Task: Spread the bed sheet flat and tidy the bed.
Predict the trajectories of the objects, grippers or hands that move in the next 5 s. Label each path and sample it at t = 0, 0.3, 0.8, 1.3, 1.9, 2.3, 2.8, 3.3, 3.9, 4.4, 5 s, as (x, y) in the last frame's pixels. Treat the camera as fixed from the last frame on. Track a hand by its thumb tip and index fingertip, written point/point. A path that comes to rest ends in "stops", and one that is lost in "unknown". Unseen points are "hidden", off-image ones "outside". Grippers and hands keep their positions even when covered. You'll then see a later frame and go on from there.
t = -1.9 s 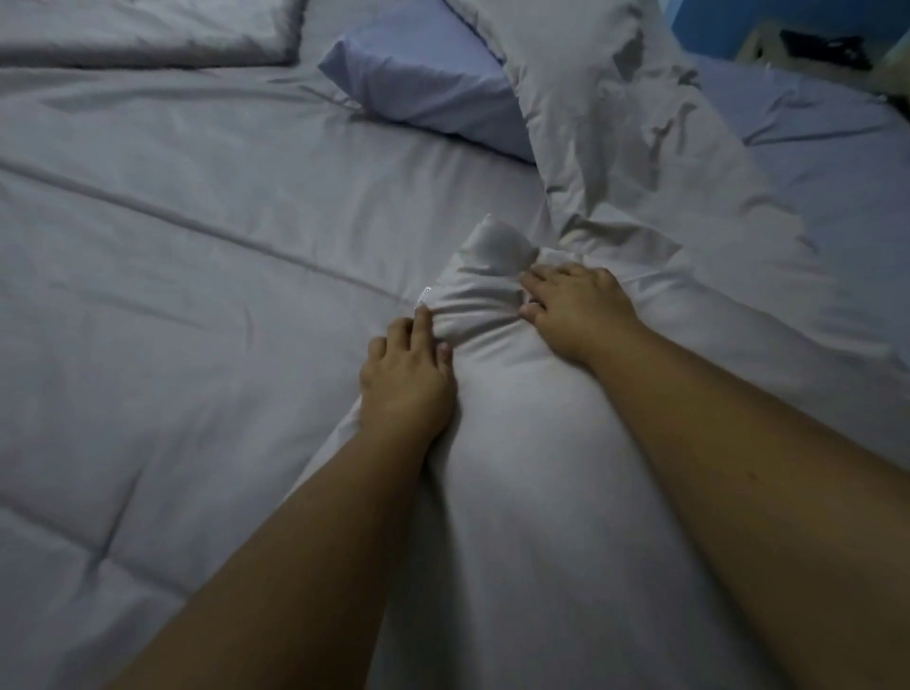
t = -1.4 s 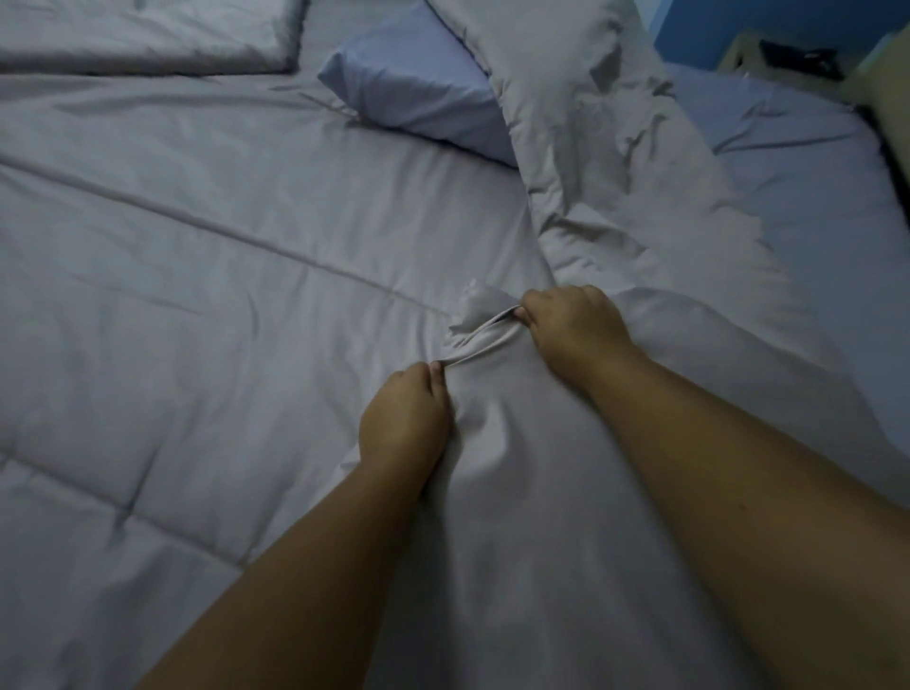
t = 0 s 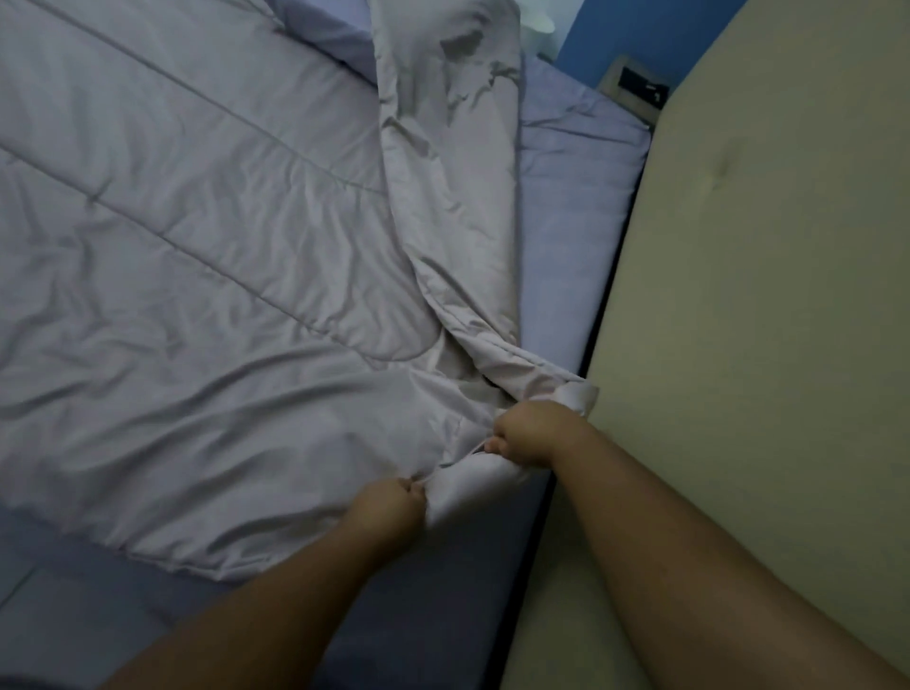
grey quilted comforter: (227, 242) (271, 309) (310, 357) (317, 357) (346, 345) (345, 354) (357, 350) (364, 363) (357, 359) (379, 355) (390, 341)
left hand: (416, 478)/(411, 493) (421, 556)/(408, 564) (424, 618)/(419, 610) (455, 560)/(437, 571) (436, 483)/(423, 450) (436, 481)/(425, 447) (434, 479)/(424, 444) (435, 481)/(422, 446) (433, 482)/(424, 445) (434, 481)/(425, 446) (448, 425)/(433, 393)
right hand: (482, 439)/(500, 438) (488, 523)/(498, 514) (507, 570)/(511, 554) (497, 580)/(501, 563) (491, 561)/(497, 557) (479, 454)/(474, 431) (527, 417)/(549, 407) (488, 550)/(505, 538) (501, 550)/(520, 529) (515, 480)/(540, 473) (535, 398)/(558, 385)

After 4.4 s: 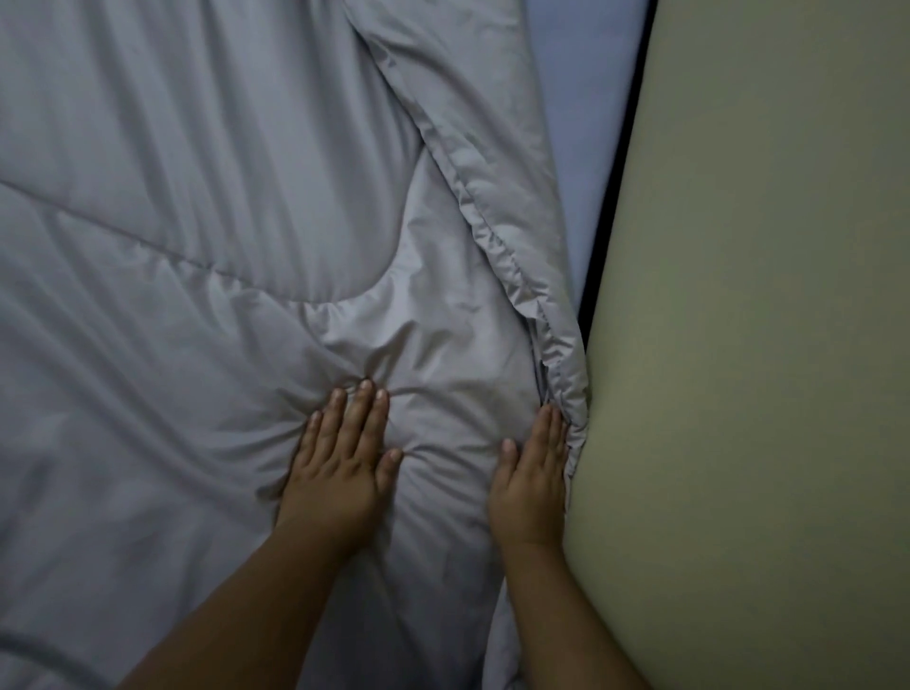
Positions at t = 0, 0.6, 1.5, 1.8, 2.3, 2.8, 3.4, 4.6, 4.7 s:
grey quilted comforter: (256, 270) (269, 244) outside stops
left hand: (393, 451)/(375, 397) (403, 366)/(375, 317) (412, 279)/(395, 214) (245, 172)/(235, 97) unknown
right hand: (514, 431)/(547, 408) (533, 302)/(566, 276) (486, 237)/(509, 208) (340, 176)/(376, 141) outside unknown

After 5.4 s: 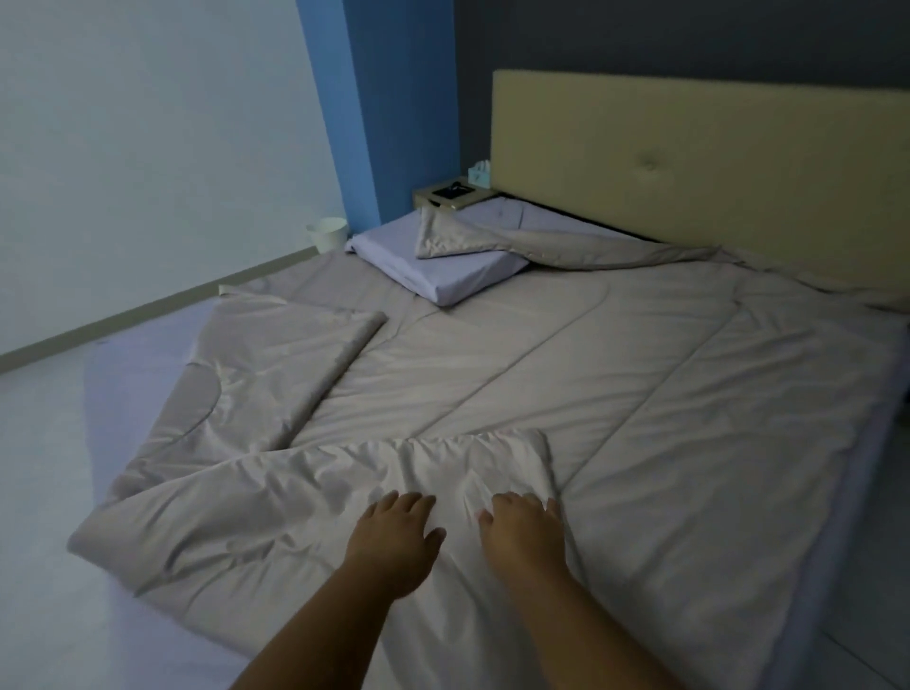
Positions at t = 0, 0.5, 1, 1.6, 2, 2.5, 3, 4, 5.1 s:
grey quilted comforter: (512, 398) (512, 398) (519, 426) (490, 444) (460, 473) (407, 540) (374, 587) (383, 624) (514, 417)
left hand: (446, 522)/(433, 486) (466, 475)/(466, 443) (467, 468)/(466, 452) (446, 537)/(432, 548) (402, 642)/(396, 637) outside outside outside (211, 633)/(242, 584)
right hand: (485, 505)/(493, 508) (508, 471)/(523, 448) (517, 481)/(527, 464) (506, 556)/(513, 551) outside outside outside outside (264, 624)/(309, 591)

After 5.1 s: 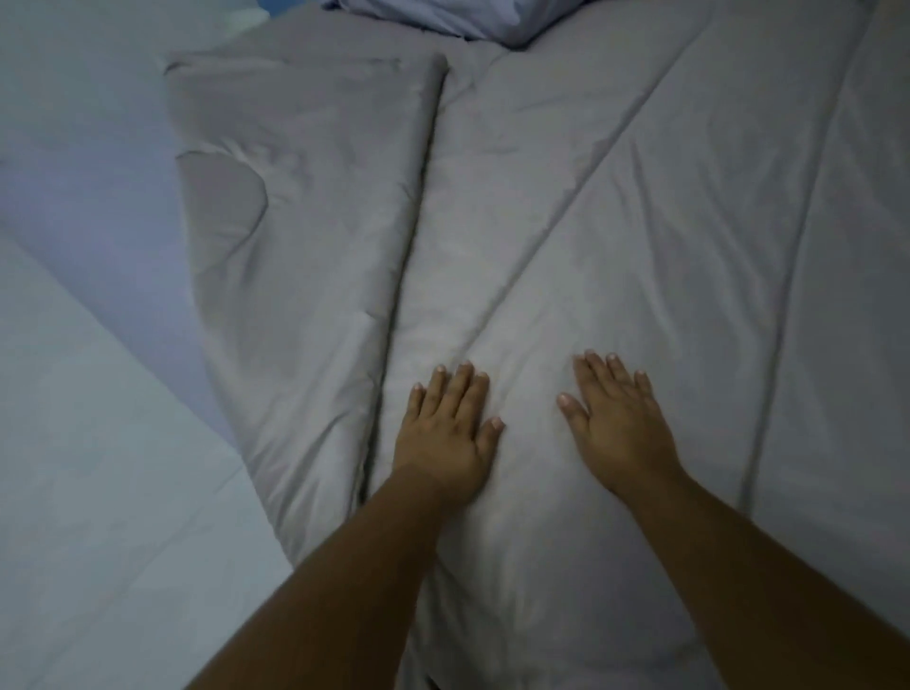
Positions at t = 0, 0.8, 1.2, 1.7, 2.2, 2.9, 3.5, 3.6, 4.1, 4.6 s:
grey quilted comforter: (569, 256) (569, 256) (569, 256) (423, 114) (417, 114) (263, 135) (145, 126) (139, 124) stops
left hand: (498, 416)/(481, 366) (385, 123)/(382, 97) (349, 76)/(353, 54) (358, 92)/(365, 74) (322, 107)/(316, 124) (116, 156)/(134, 159) (19, 170)/(38, 182) (22, 164)/(36, 178) (9, 183)/(28, 167) (16, 140)/(23, 143)
right hand: (564, 390)/(580, 351) (410, 116)/(439, 113) (382, 68)/(407, 56) (388, 111)/(412, 102) (364, 139)/(377, 142) (128, 200)/(157, 206) (81, 164)/(126, 173) (91, 168)/(136, 174) (105, 172)/(136, 161) (98, 161)/(132, 152)

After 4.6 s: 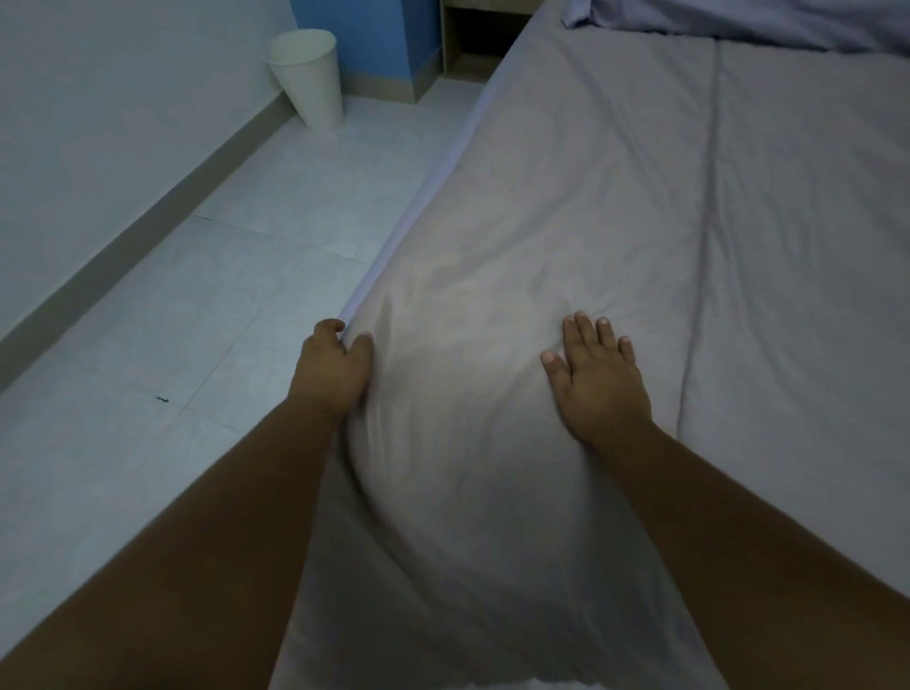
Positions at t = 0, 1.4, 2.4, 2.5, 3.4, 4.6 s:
grey quilted comforter: (668, 285) (683, 263) (692, 206) (679, 190) (726, 89) outside
left hand: (364, 334)/(343, 329) (425, 190)/(416, 217) (495, 92)/(488, 117) (480, 97)/(476, 123) (529, 30)/(522, 32) outside
right hand: (551, 351)/(570, 316) (502, 194)/(531, 186) (537, 104)/(567, 100) (530, 95)/(560, 90) outside/(601, 20) outside

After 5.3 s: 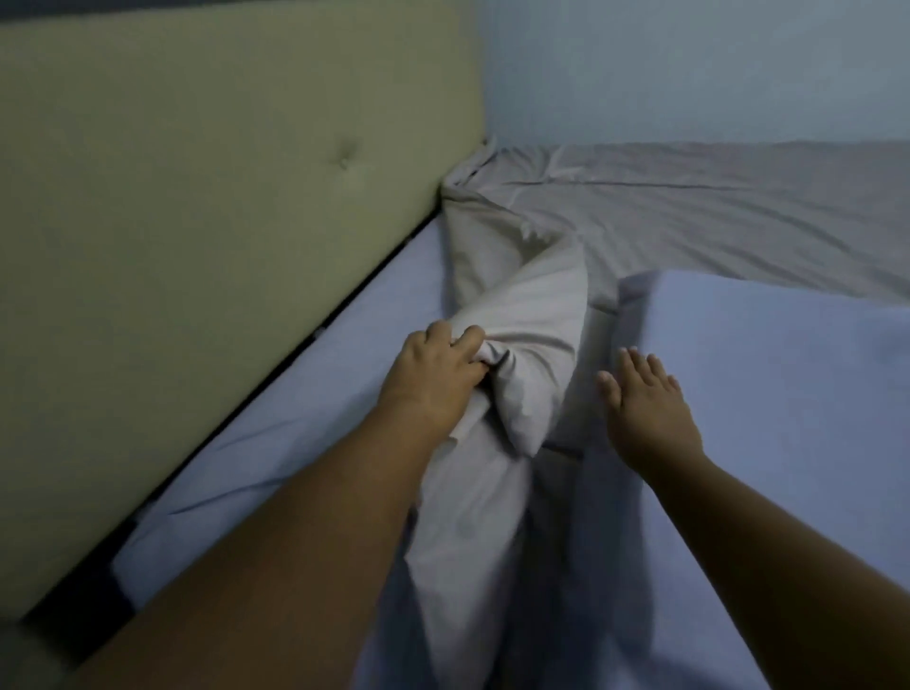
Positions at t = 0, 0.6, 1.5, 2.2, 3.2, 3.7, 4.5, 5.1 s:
grey quilted comforter: (611, 256) (370, 434) (334, 421) (324, 444) (481, 306) stops
lavender pillow: (754, 469) (754, 469) (754, 469) (754, 469) (754, 469) (754, 469) (753, 501) (760, 638)
left hand: (461, 377)/(464, 387) (187, 526)/(188, 513) (121, 536)/(128, 568) (104, 539)/(95, 558) (328, 360)/(295, 337) (728, 322)/(677, 286) (675, 362)/(632, 359) (645, 490)/(589, 477)
right hand: (604, 375)/(623, 350) (276, 492)/(300, 462) (224, 508)/(248, 484) (210, 533)/(232, 503) (384, 364)/(406, 330) (841, 329)/(858, 296) (898, 414)/(903, 413) outside

